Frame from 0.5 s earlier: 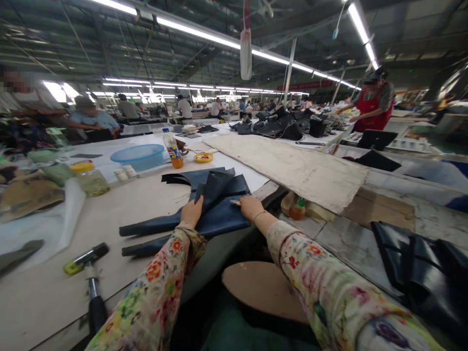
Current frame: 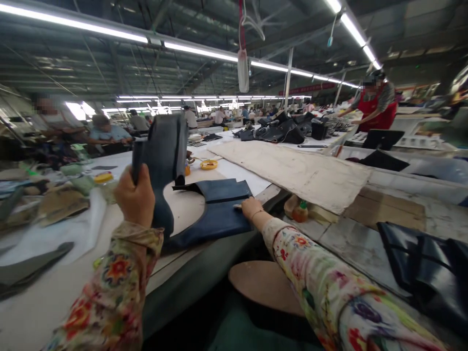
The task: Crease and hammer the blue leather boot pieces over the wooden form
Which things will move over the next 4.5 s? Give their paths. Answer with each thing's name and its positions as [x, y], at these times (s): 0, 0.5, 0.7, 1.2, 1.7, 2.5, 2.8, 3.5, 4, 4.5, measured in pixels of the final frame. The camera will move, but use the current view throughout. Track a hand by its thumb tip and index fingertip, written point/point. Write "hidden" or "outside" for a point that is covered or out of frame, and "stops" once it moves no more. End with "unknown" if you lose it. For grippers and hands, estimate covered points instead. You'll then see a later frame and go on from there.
blue leather boot piece: [162, 161] [209, 177] [255, 203] [271, 210] [251, 238] [296, 298] [307, 316] [303, 314] [297, 301] [297, 299]
small gray creasing tool: [238, 206] [275, 179] [299, 187] [396, 217] [349, 227] [377, 271] [389, 287] [378, 345] [377, 349] [377, 304]
left hand: [143, 168]/[144, 171] [106, 38]/[113, 71] [188, 86]/[186, 113] [195, 202]/[196, 198] [195, 241]/[194, 232] [231, 267]/[244, 265] [244, 276]/[250, 274] [255, 289]/[248, 268] [329, 321]/[336, 298] [342, 311]/[345, 295]
right hand: [237, 211]/[241, 209] [267, 183]/[255, 188] [311, 210]/[282, 215] [350, 227]/[344, 215] [325, 240]/[320, 230] [362, 279]/[366, 283] [377, 293]/[371, 288] [381, 350]/[363, 324] outside/[357, 322] [367, 306]/[355, 291]

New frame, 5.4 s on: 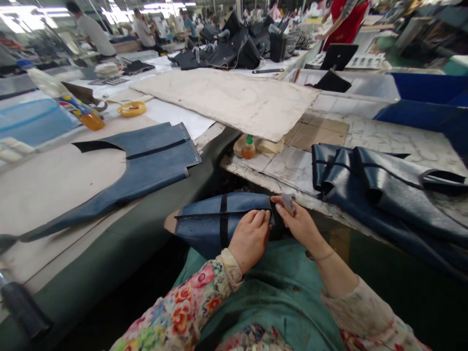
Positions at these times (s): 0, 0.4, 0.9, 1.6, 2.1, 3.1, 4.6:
blue leather boot piece: [223, 220] [223, 219] [216, 221] [222, 228] [220, 232] [220, 219] [216, 221]
small gray creasing tool: [288, 204] [290, 205] [263, 214] [230, 218] [227, 220] [223, 216] [182, 220]
left hand: [271, 227]/[272, 213] [273, 226]/[274, 212] [251, 228]/[253, 215] [218, 236]/[221, 218] [216, 242]/[218, 224] [218, 230]/[221, 220] [178, 234]/[180, 221]
right hand: [277, 206]/[274, 200] [285, 206]/[281, 196] [269, 224]/[264, 213] [234, 229]/[229, 217] [232, 225]/[227, 220] [230, 223]/[223, 215] [188, 226]/[181, 222]

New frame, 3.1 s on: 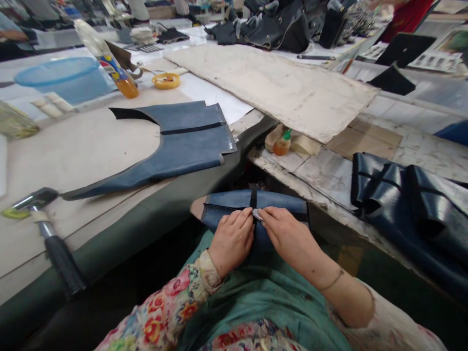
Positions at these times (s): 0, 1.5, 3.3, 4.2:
blue leather boot piece: [254, 216] [251, 218] [257, 231] [258, 229]
black-handled hammer with yellow-green head: [48, 234] [48, 234] hidden [222, 227]
small gray creasing tool: [258, 214] [215, 209] [273, 236] [272, 236]
left hand: [253, 228]/[254, 218] [209, 223]/[211, 209] unknown
right hand: [267, 224]/[258, 213] [221, 217]/[213, 211] [283, 253]/[271, 237] [284, 252]/[271, 237]

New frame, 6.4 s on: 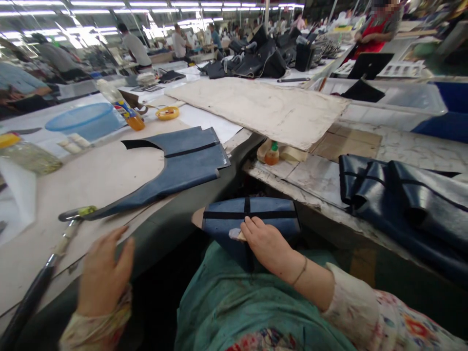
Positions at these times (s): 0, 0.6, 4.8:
blue leather boot piece: [246, 220] [250, 228] [462, 197]
blue leather boot piece: [185, 161] [185, 161] [204, 138]
small gray creasing tool: [236, 234] [292, 218] hidden
right hand: [251, 236]/[242, 228] [295, 228]/[289, 222] unknown

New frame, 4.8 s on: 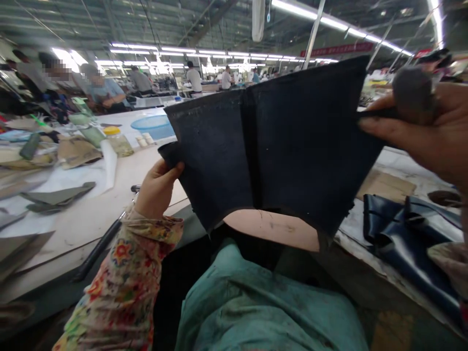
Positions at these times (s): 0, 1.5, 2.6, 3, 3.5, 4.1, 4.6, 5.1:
blue leather boot piece: [260, 151] [276, 236] [270, 228] [270, 227] [275, 228] [271, 227] [270, 225] [271, 229]
small gray creasing tool: hidden [316, 206] [318, 259] [322, 257] [348, 246] [315, 232] [291, 226] [280, 224]
left hand: [186, 165]/[184, 154] [244, 231]/[242, 224] [293, 240]/[299, 226] [303, 238]/[306, 232] [319, 246]/[322, 236] [306, 242]/[308, 232] [282, 234]/[286, 226] [264, 231]/[266, 218]

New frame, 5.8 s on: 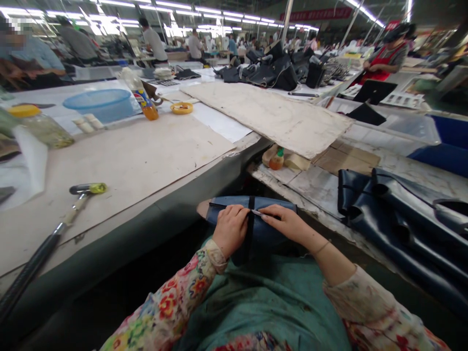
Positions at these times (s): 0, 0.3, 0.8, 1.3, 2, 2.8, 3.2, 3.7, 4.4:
blue leather boot piece: [251, 224] [250, 220] [252, 217] [251, 212] [249, 212] [248, 218] stops
small gray creasing tool: [258, 214] [256, 218] [258, 215] [257, 212] [252, 208] [250, 207] [236, 212] [218, 207] [245, 209]
left hand: [247, 217]/[250, 213] [246, 222]/[251, 215] [246, 222]/[252, 215] [245, 222]/[251, 213] [245, 223]/[250, 212] [240, 225]/[244, 212] [230, 221]/[233, 209] [212, 218]/[214, 206] [212, 214]/[213, 206]
right hand: [263, 217]/[257, 214] [262, 223]/[255, 219] [263, 220]/[257, 215] [263, 216]/[257, 213] [258, 215]/[253, 209] [259, 216]/[249, 207] [242, 219]/[234, 213] [223, 212]/[216, 207] [251, 214]/[243, 210]

